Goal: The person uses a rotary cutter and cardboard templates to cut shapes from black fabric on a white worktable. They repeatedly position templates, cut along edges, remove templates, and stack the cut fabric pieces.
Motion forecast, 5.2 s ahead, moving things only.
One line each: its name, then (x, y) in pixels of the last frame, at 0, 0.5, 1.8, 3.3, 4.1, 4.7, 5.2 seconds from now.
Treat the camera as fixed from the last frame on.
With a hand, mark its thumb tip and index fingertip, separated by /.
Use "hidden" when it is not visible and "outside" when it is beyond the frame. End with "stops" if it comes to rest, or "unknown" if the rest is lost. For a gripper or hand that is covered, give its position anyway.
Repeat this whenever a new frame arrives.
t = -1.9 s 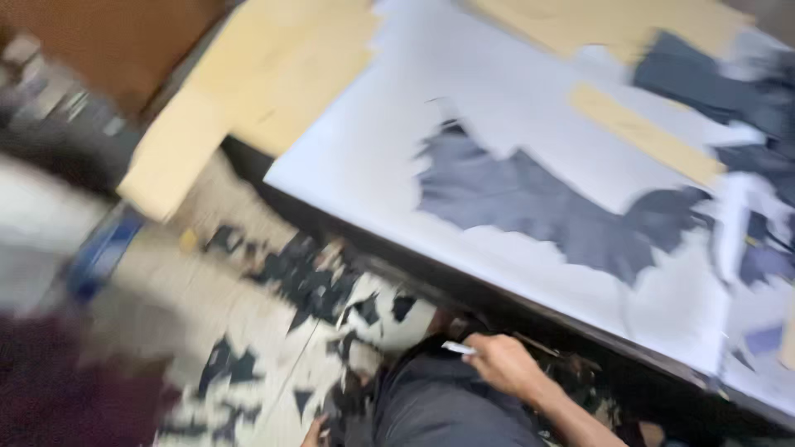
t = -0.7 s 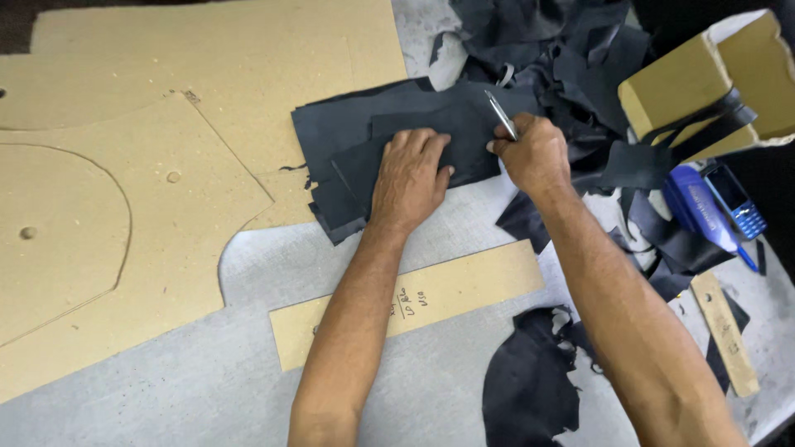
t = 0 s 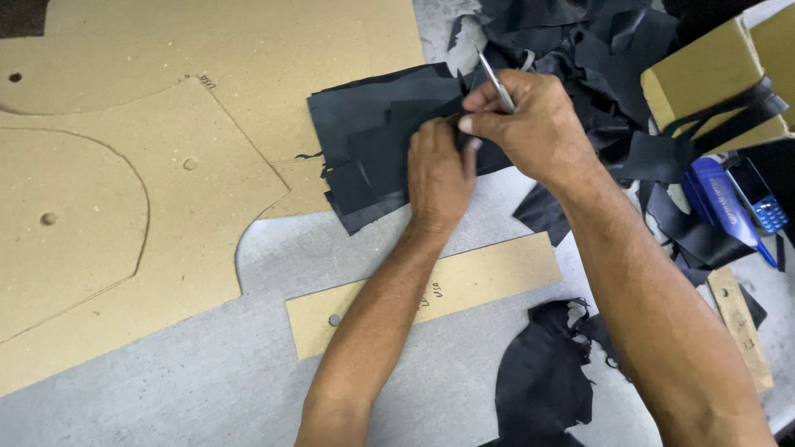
silver cutting knife: (497, 84) (525, 115) (524, 123) (441, 169) (623, 364) (588, 357) (571, 332)
bunch of cut black leather panels: (416, 143) (360, 107) (320, 98) (64, 139) (400, 127) (395, 120) (395, 120)
left hand: (474, 142)/(452, 119) (366, 100)/(381, 93) (288, 93)/(312, 69) (14, 196)/(19, 126) (461, 155)/(436, 110) (390, 158)/(374, 112) outside
right hand: (474, 118)/(481, 107) (507, 140)/(525, 138) (532, 142)/(530, 102) (466, 171)/(449, 147) (613, 350)/(613, 327) (584, 351)/(595, 340) (574, 340)/(580, 326)

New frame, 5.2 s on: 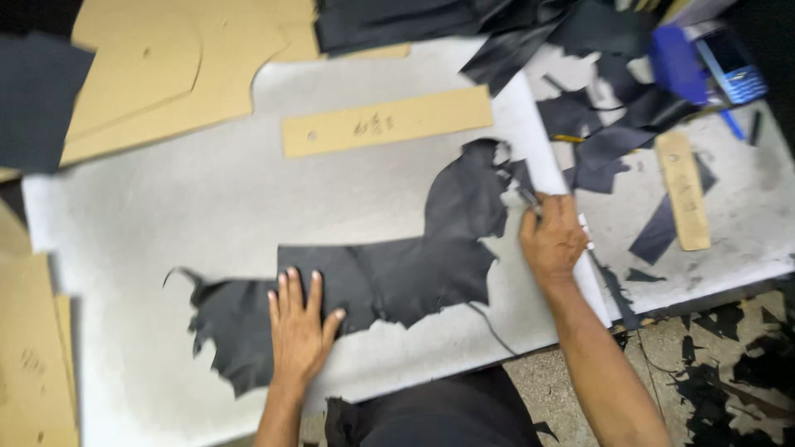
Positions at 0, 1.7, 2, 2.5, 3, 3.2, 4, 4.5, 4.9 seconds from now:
silver cutting knife: (532, 201) (545, 247) (546, 258) (543, 269) (512, 266) (502, 268) (465, 267) (402, 263) (721, 49)
black leather remnant with rounded lobe: (379, 281) (371, 275) (382, 281) (389, 279) (377, 277) (375, 277) (358, 282) (388, 242) (663, 72)
left hand: (338, 310)/(309, 274) (232, 338)/(223, 313) (238, 341)/(235, 321) (230, 345)/(228, 326) (256, 332)/(249, 315) (338, 300)/(312, 272) (294, 326)/(264, 300) (409, 308)/(403, 278) (412, 233)/(403, 214)
right hand: (534, 209)/(540, 196) (541, 254)/(551, 248) (537, 260)/(549, 264) (534, 271)/(545, 274) (503, 260)/(519, 268) (493, 262)/(508, 270) (469, 272)/(482, 259) (399, 268)/(404, 249) (708, 54)/(723, 41)

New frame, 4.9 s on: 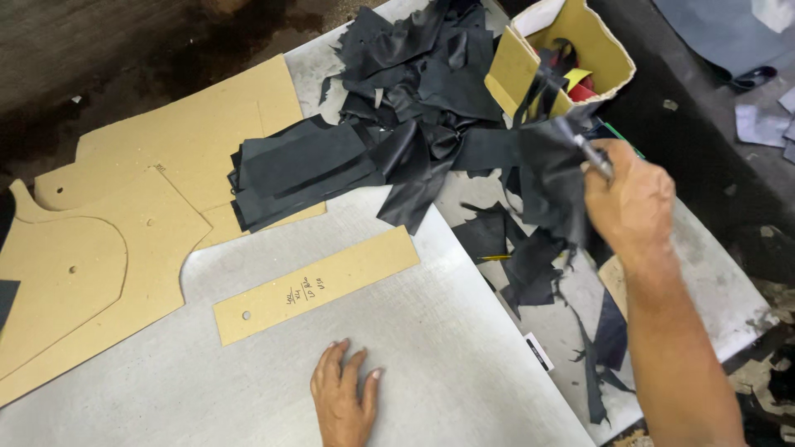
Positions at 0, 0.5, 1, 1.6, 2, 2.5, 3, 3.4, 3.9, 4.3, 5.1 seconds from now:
silver cutting knife: (594, 156) (467, 78) outside (573, 362) (468, 405) (448, 255) (481, 361) outside (451, 362) (530, 390) (433, 439)
black leather remnant with rounded lobe: (553, 184) (567, 194) stops
long ragged black leather piece: hidden (436, 81) (433, 314) (416, 392) (366, 392) (361, 410) (220, 405) outside outside (340, 433) outside
left hand: (374, 373)/(360, 355) (383, 374)/(370, 357) (344, 354)/(342, 335) (505, 434)/(494, 407) outside outside outside outside outside outside/(323, 421) outside
right hand: (585, 162)/(593, 150) (471, 88)/(475, 88) (437, 432)/(405, 402) (569, 369)/(574, 359) (457, 406)/(456, 394) (457, 268)/(443, 243) unknown

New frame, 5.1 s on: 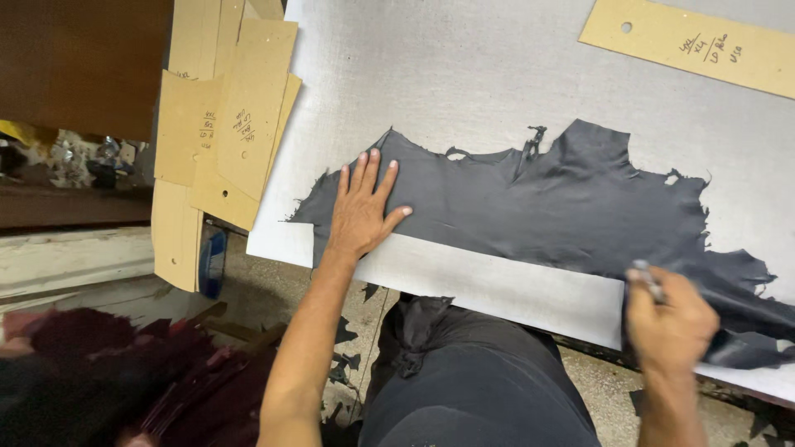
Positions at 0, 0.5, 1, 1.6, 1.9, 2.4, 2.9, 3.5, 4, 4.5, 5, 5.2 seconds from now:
silver cutting knife: (650, 282) (621, 183) (656, 183) (650, 182) (510, 295) (771, 324) (702, 203) (747, 361) (725, 394) (632, 288) (720, 289) (572, 197)
tapered cardboard template: (255, 102) (255, 102) (255, 102) (269, 100) (372, 177) outside (578, 230) stops
left hand: (421, 209)/(402, 160) (397, 165)/(401, 139) (385, 148)/(384, 127) (248, 141)/(229, 127) (390, 251)/(390, 233) (365, 242)/(368, 228) (453, 256)/(455, 230) (460, 257)/(467, 229) (458, 255)/(466, 229) (460, 252)/(467, 228) (509, 304)/(507, 264) (569, 309)/(558, 245)
right hand: (638, 274)/(646, 270) (625, 189)/(645, 165) (637, 189)/(645, 172) (639, 190)/(655, 176) (497, 284)/(503, 252) outside (677, 219)/(673, 209) (752, 338)/(759, 328) (740, 410)/(753, 400) (645, 291)/(658, 265) (691, 283)/(706, 256) (605, 218)/(595, 195)

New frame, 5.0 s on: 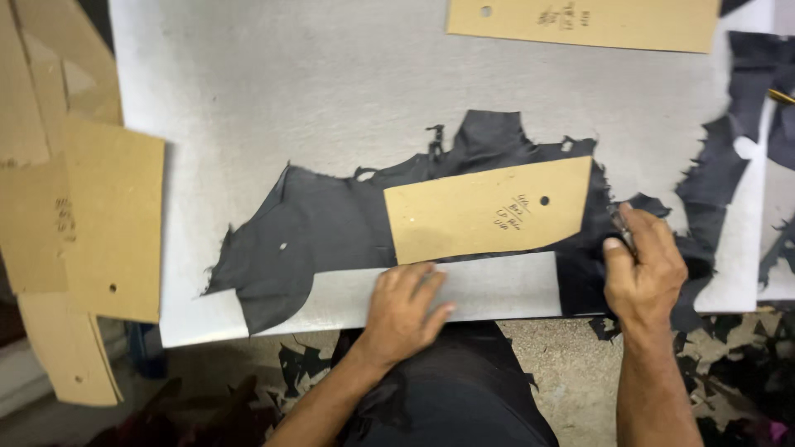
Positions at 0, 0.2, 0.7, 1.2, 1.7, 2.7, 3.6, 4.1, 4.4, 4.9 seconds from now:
silver cutting knife: (625, 233) (480, 183) (399, 188) (611, 164) (545, 185) hidden (529, 172) (762, 312) (736, 308) (742, 289)
left hand: (453, 303)/(440, 264) (508, 289)/(481, 231) (500, 283)/(478, 234) (488, 272)/(473, 229) (452, 248)/(462, 211) (460, 272)/(478, 214) (457, 258)/(463, 211) (484, 257)/(482, 222) (557, 292)/(563, 266) (568, 326)/(578, 302)
right hand: (601, 234)/(606, 206) (514, 195)/(499, 176) (431, 197)/(407, 179) (649, 171)/(627, 157) (543, 188)/(559, 153) unknown

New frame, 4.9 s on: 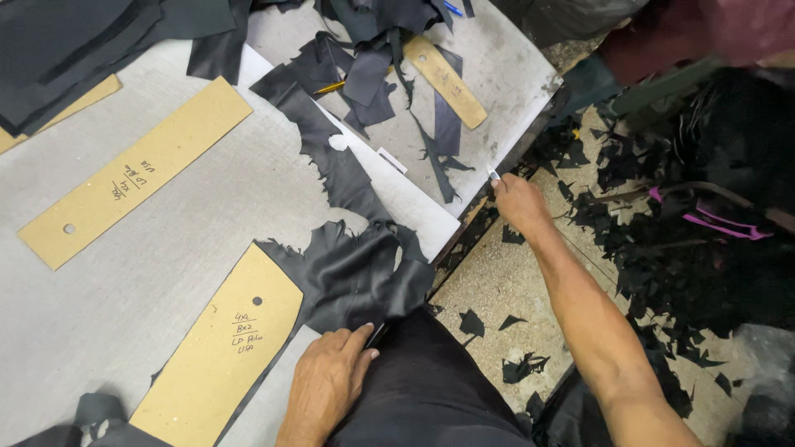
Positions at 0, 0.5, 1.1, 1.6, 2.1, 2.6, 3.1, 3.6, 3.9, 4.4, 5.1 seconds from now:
silver cutting knife: (493, 175) (494, 172) (491, 208) (364, 265) (327, 256) (292, 236) (343, 293) (263, 385) (195, 402) (279, 428) (293, 355)
left hand: (374, 355)/(367, 328) (348, 404)/(342, 376) (315, 438)/(309, 407) (303, 383)/(294, 360) (304, 298)/(278, 257) (300, 290)/(279, 240) (298, 282)/(283, 237) (198, 343)/(223, 314) (216, 328)/(244, 292) (233, 328)/(249, 288) (204, 395)/(231, 325)
right hand: (497, 180)/(503, 188) (491, 175)/(498, 183) (492, 221)/(493, 195) (377, 286)/(374, 262) (342, 271)/(337, 247) (303, 246)/(296, 229) (356, 310)/(348, 291) (273, 398)/(267, 379) (189, 405)/(185, 392) (291, 434)/(283, 418) (315, 346)/(292, 346)

